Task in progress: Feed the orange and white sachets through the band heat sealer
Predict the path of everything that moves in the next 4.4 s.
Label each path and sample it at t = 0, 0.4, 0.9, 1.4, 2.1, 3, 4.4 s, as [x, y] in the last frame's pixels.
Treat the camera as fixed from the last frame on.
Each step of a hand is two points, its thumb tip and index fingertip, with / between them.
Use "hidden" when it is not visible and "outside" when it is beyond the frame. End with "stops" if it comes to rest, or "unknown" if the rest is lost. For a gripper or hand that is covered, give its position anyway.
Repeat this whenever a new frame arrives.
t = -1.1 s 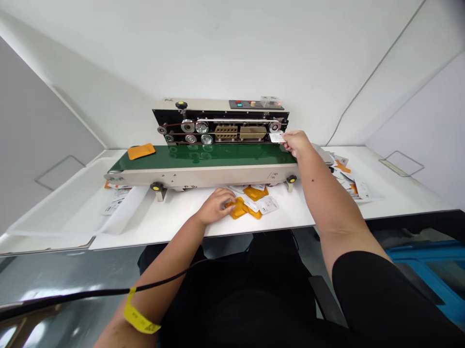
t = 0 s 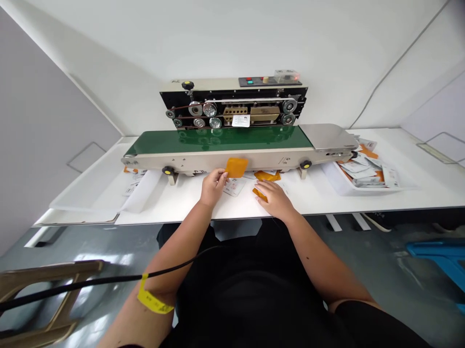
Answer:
orange sachet: [236, 167] [233, 162] [242, 184] [306, 115] [268, 119] stops
white sachet: [233, 187] [233, 187] [233, 185] [233, 184] [241, 185] [235, 177] [210, 119]
left hand: [227, 174]/[228, 174] [230, 175]/[228, 172] [229, 180]/[233, 180] [234, 182]/[236, 177] [237, 193]/[243, 178] [235, 180]/[233, 174] [245, 195]/[248, 184]
right hand: [257, 197]/[252, 185] [257, 196]/[253, 185] [250, 188]/[247, 182] [310, 121]/[314, 118] [251, 198]/[244, 191] [253, 192]/[249, 186] [270, 199]/[266, 184]

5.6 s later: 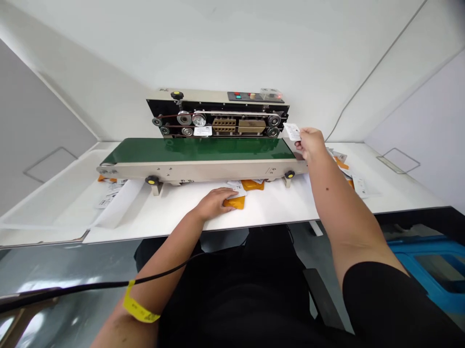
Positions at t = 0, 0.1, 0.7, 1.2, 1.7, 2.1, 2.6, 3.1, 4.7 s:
white sachet: [292, 131] [287, 133] [261, 132] [261, 132] [261, 132] [261, 132] [261, 132] [261, 132] hidden
white sachet: [235, 189] [235, 189] [237, 191] [224, 182] [253, 159] [278, 132] [254, 133] stops
orange sachet: [235, 203] [235, 203] [236, 203] [232, 206] [234, 207] [237, 208] [237, 200] [236, 190] [282, 130]
left hand: [234, 209]/[238, 194] [234, 209]/[238, 194] [235, 205]/[238, 190] [224, 189]/[222, 184] [237, 215]/[240, 199] [235, 218]/[244, 203] [234, 200]/[239, 197] [230, 193]/[226, 193] [233, 206]/[238, 193]
right hand: [297, 130]/[296, 132] [292, 131]/[292, 132] [245, 190]/[240, 180] [241, 199]/[242, 182] [260, 163]/[259, 165] [282, 134]/[286, 133] [261, 186]/[260, 174] [241, 199]/[239, 195] [289, 127]/[290, 128]

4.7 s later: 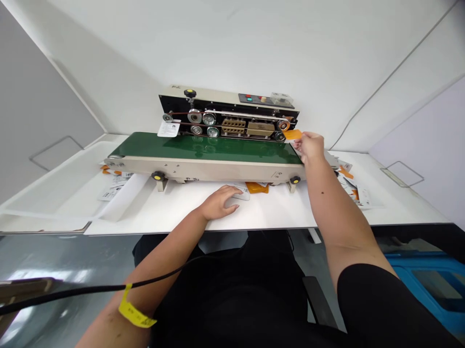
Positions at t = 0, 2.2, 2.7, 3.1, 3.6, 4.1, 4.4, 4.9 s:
orange sachet: [293, 134] [122, 175] stops
white sachet: [242, 194] [255, 137] stops
white sachet: hidden hidden hidden hidden [235, 202] [238, 204] [238, 199] [297, 138]
left hand: [237, 206]/[243, 194] [237, 200]/[235, 199] [235, 197]/[232, 200] [235, 196]/[232, 200] [240, 214]/[245, 191] [235, 216]/[241, 194] [234, 211]/[238, 194] [233, 210]/[236, 199]

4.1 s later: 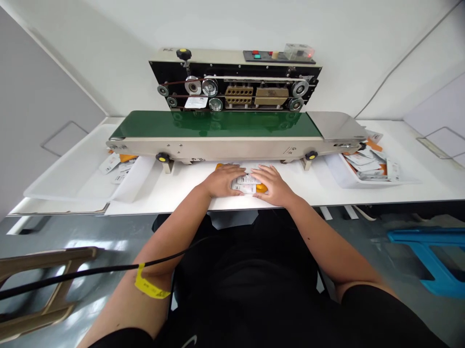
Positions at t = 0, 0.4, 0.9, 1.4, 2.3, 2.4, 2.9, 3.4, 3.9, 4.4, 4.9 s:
white sachet: [246, 183] [245, 178] [317, 100] [234, 101] [234, 101] [234, 101] [234, 101] [234, 101] [234, 101] [234, 101] hidden
white sachet: hidden hidden [245, 182] [243, 171] [301, 104] [296, 103] [270, 104] stops
orange sachet: [219, 166] [219, 166] [219, 166] [219, 166] [225, 174] [225, 175] [228, 177] [229, 179] [229, 182] [229, 180] [286, 121]
left hand: [243, 195]/[248, 173] [242, 190]/[246, 173] [240, 189]/[244, 178] [232, 168]/[235, 172] [234, 176]/[231, 174] [235, 177]/[231, 173] [241, 183]/[233, 172] [242, 183]/[230, 171] [242, 182]/[229, 175] [230, 167]/[233, 165] [230, 171]/[227, 157]
right hand: [252, 194]/[248, 175] [255, 181]/[247, 180] [318, 104]/[325, 105] unknown

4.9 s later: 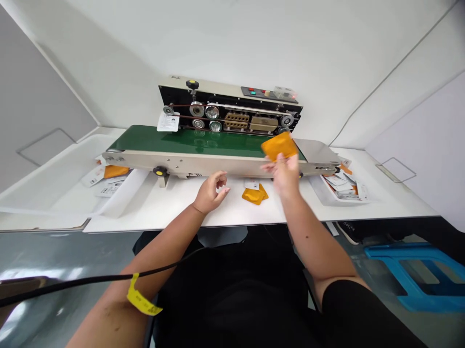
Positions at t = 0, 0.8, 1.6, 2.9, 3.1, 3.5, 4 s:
orange sachet: [279, 147] hidden [117, 173] stops
white sachet: [251, 184] [251, 184] [240, 190] [239, 180] [245, 173] [293, 134] [271, 132]
left hand: [229, 188]/[226, 174] [233, 190]/[231, 182] [238, 199]/[236, 195] [233, 184]/[235, 182] [235, 193]/[237, 189] [237, 196]/[238, 189] [241, 203]/[243, 190]

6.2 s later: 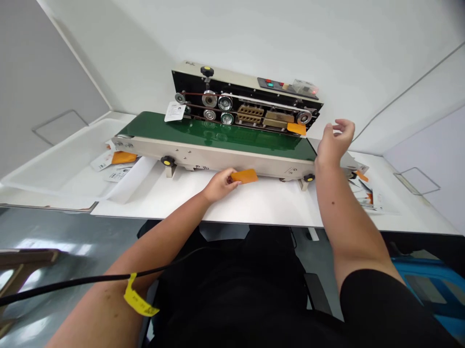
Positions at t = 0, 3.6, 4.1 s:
orange sachet: [244, 176] [195, 107] [195, 107]
bunch of orange and white sachets: hidden [348, 182] [360, 176]
left hand: [241, 183]/[236, 180] [248, 192]/[242, 193] [247, 192]/[241, 193]
right hand: [328, 130]/[331, 128] [352, 185]/[350, 182] [372, 182]/[364, 172]

